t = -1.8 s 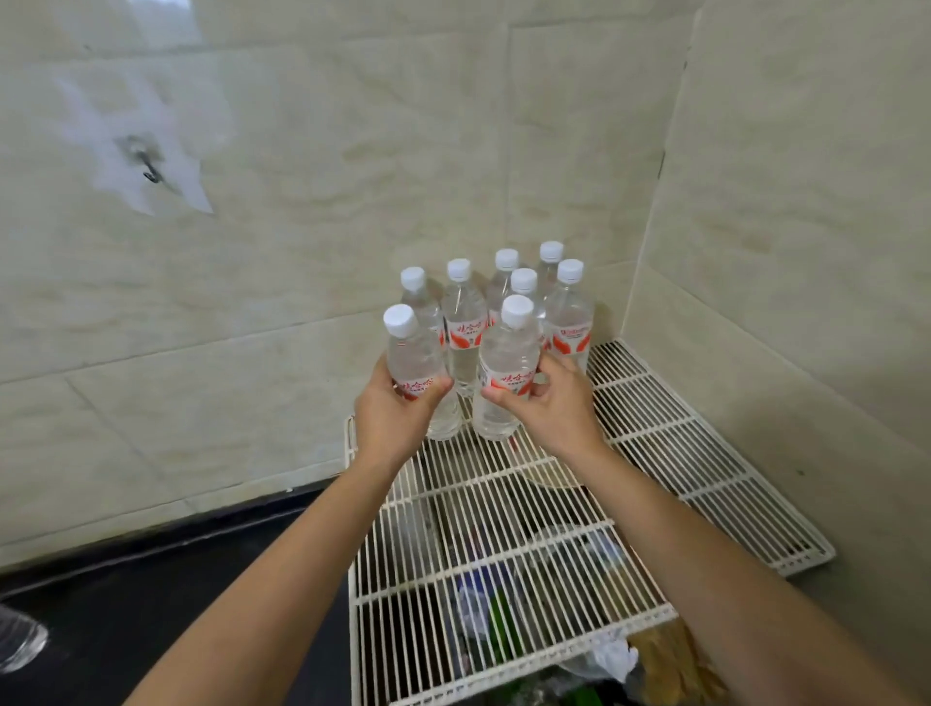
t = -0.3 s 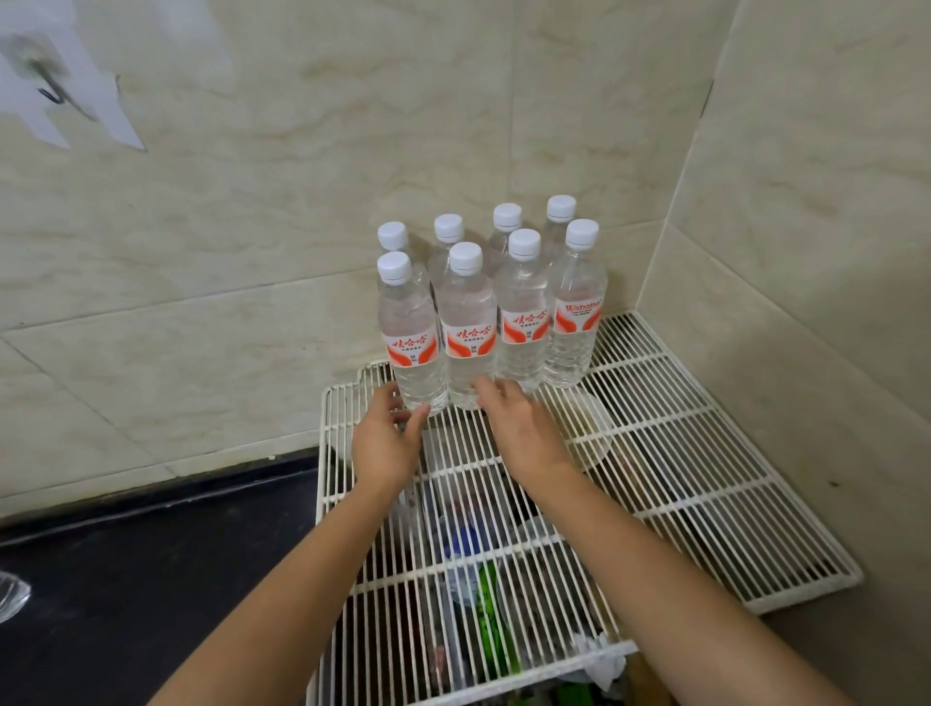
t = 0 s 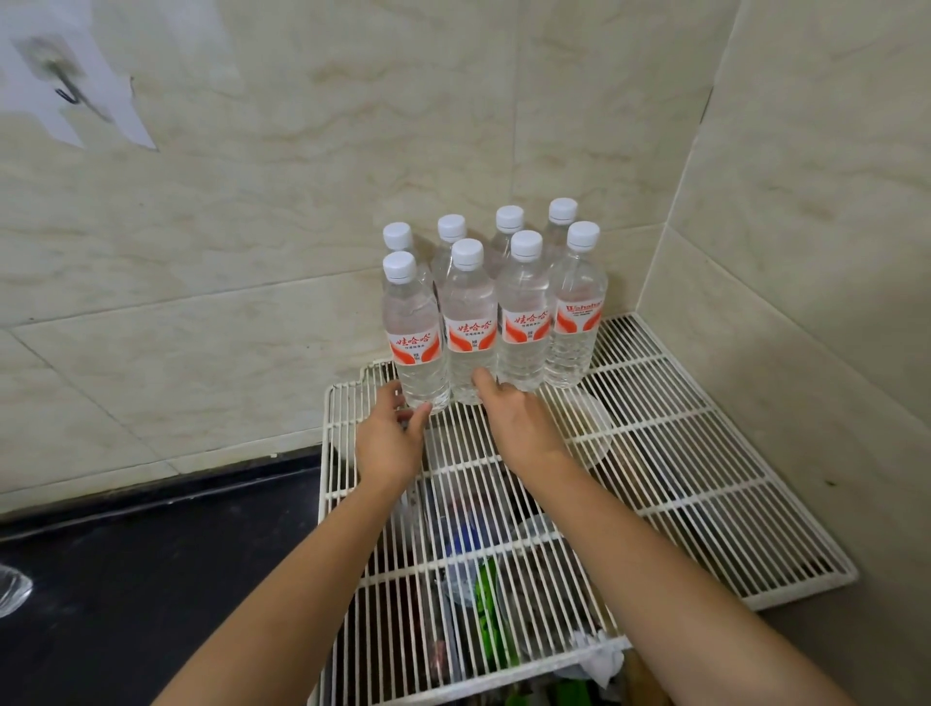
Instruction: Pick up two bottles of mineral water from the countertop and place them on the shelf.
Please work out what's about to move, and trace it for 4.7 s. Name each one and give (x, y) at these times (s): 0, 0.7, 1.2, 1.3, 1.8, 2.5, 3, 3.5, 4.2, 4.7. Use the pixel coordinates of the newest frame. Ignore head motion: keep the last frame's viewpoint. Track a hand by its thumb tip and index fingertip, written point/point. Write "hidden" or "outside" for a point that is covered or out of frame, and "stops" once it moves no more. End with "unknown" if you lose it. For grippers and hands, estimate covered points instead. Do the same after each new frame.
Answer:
white-capped water bottle: (415, 336) (407, 319) stops
left hand: (427, 403)/(404, 378) (252, 618)/(195, 553) outside unknown
right hand: (502, 411)/(484, 377) (379, 483)/(384, 434) outside outside outside outside outside outside outside outside

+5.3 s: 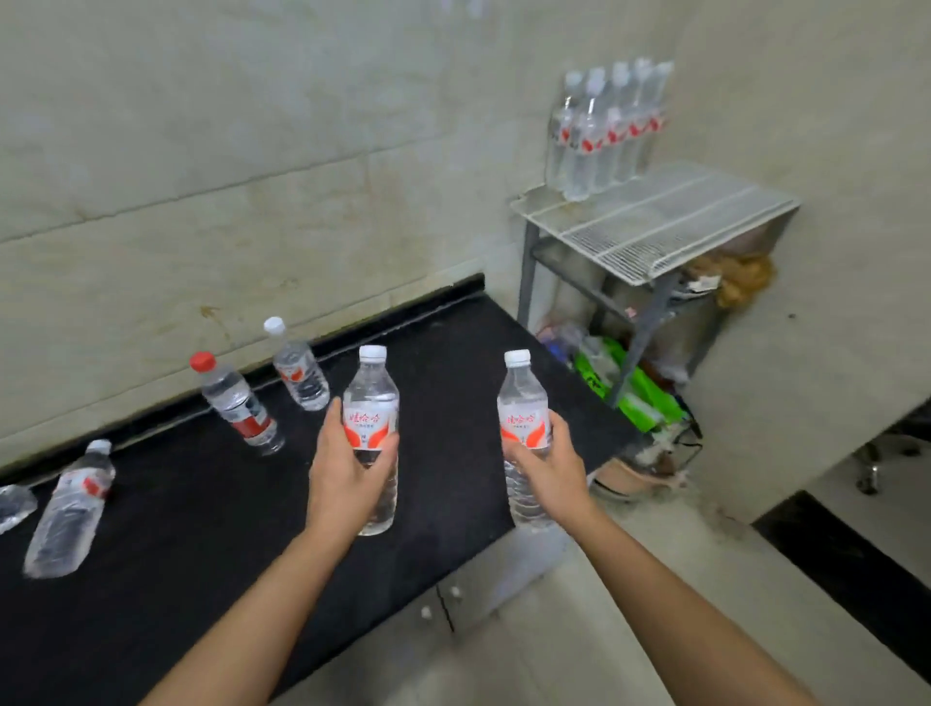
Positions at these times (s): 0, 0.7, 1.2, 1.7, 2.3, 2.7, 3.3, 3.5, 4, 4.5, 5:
white-capped water bottle: (371, 440) (685, 208) (667, 143) (636, 154) (606, 166) (594, 165) (587, 165) (594, 159) (598, 165) (598, 165) hidden
white-capped water bottle: (525, 438) (843, 249) (810, 118) (732, 114) (674, 131) (647, 131) (641, 136) (644, 133) (649, 132) hidden hidden
left hand: (396, 439)/(348, 400) (737, 206)/(689, 174) (720, 131)/(666, 101) (684, 141)/(641, 119) (639, 169)/(613, 141) (629, 165)/(605, 143) (625, 168)/(605, 146) (633, 164)/(605, 145) (630, 216)/(593, 210) (566, 411)/(486, 420) outside
right hand: (505, 442)/(530, 416) (830, 229)/(825, 234) (796, 110)/(794, 113) (725, 121)/(701, 118) (660, 173)/(657, 134) (638, 171)/(634, 135) (635, 182)/(632, 162) (643, 183)/(638, 163) (651, 191)/(633, 187) (537, 327)/(506, 268) (311, 578)/(260, 529)

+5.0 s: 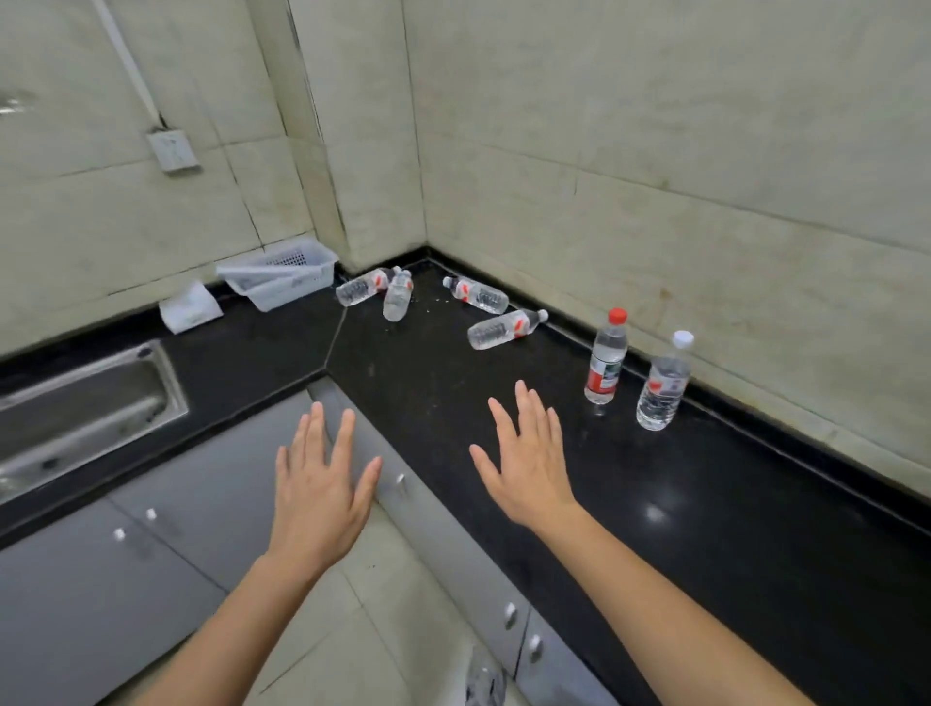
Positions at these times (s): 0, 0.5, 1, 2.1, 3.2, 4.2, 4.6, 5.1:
white-capped water bottle: (365, 287) (365, 287) (365, 287) (360, 313) (417, 313) (730, 620) outside hidden
white-capped water bottle: (397, 294) (397, 294) (397, 294) (397, 309) (447, 344) outside hidden hidden
left hand: (374, 458)/(344, 413) (363, 300)/(349, 278) (348, 285)/(343, 268) (368, 302)/(354, 291) (418, 300)/(421, 287) (776, 596)/(791, 610) outside unknown
right hand: (477, 444)/(498, 398) (442, 310)/(458, 292) (398, 294)/(417, 285) (382, 307)/(404, 299) (429, 319)/(460, 336) outside unknown

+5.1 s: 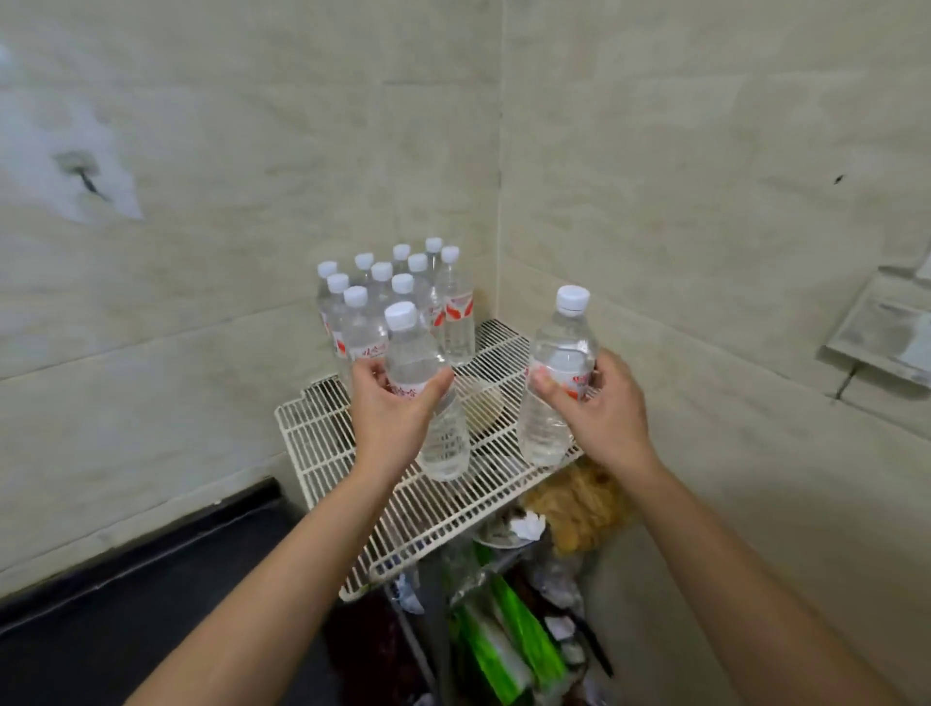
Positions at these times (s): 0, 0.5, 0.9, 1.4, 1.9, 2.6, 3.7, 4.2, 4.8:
white-capped water bottle: (425, 393) (461, 369) (491, 359) (483, 346) (457, 311) (447, 323) hidden hidden hidden
white-capped water bottle: (557, 378) (527, 354) (521, 355) (519, 330) (488, 310) (479, 314) hidden hidden hidden
left hand: (453, 370)/(398, 355) (511, 337)/(445, 321) (503, 300)/(484, 278) (499, 299)/(486, 281) (470, 261)/(454, 251) (457, 278)/(426, 256) outside outside outside
right hand: (537, 373)/(559, 358) (526, 358)/(528, 319) (523, 359)/(506, 309) (513, 321)/(501, 282) (488, 295)/(472, 267) (480, 290)/(474, 265) outside outside outside

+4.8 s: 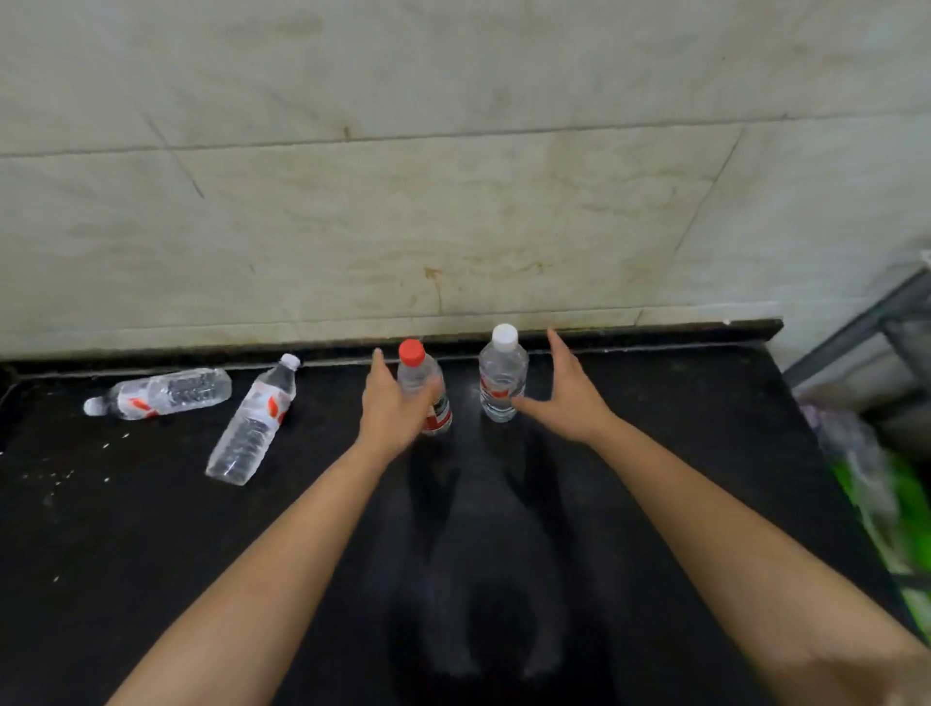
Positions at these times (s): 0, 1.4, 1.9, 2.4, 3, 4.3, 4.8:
red-capped water bottle: (423, 389) (446, 518) (485, 534) outside hidden outside outside
white-capped water bottle: (502, 376) (529, 501) (580, 561) outside hidden outside outside
left hand: (436, 381)/(381, 353) (456, 475)/(432, 464) (505, 506)/(499, 496) outside unknown
right hand: (508, 399)/(551, 329) (516, 521)/(533, 453) (560, 575)/(590, 508) outside unknown

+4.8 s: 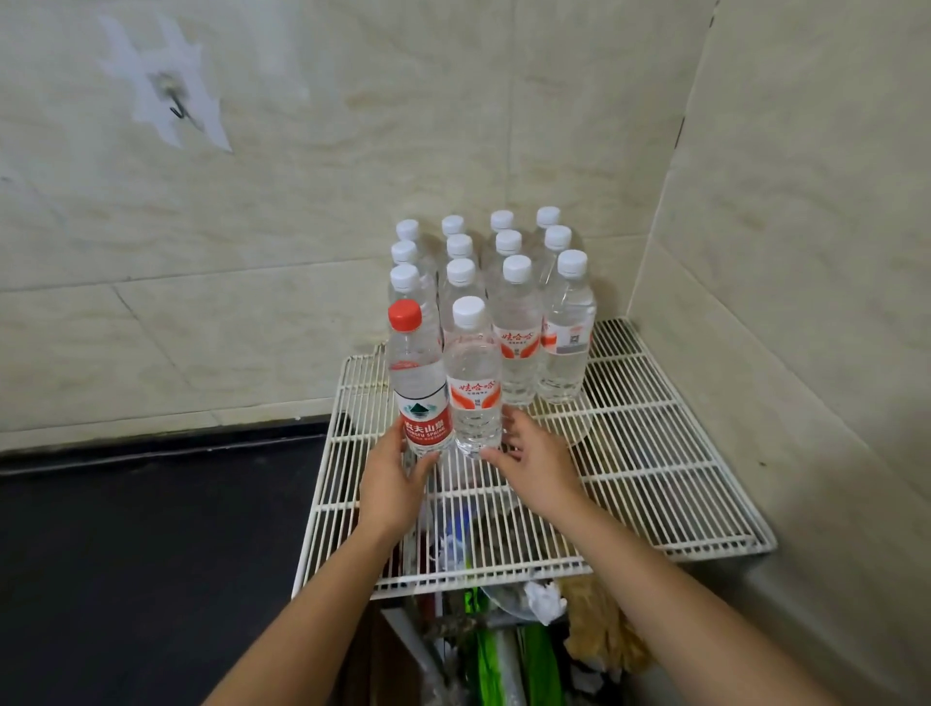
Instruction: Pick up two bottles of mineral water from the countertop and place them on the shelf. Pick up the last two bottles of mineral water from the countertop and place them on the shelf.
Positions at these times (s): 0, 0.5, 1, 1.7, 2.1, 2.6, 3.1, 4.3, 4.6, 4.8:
left hand: (439, 452)/(414, 411) (435, 453)/(405, 413) (269, 550)/(231, 499) outside outside outside outside outside outside outside
right hand: (478, 452)/(495, 406) (475, 448)/(496, 403) (373, 487)/(382, 425) outside outside outside outside outside outside outside

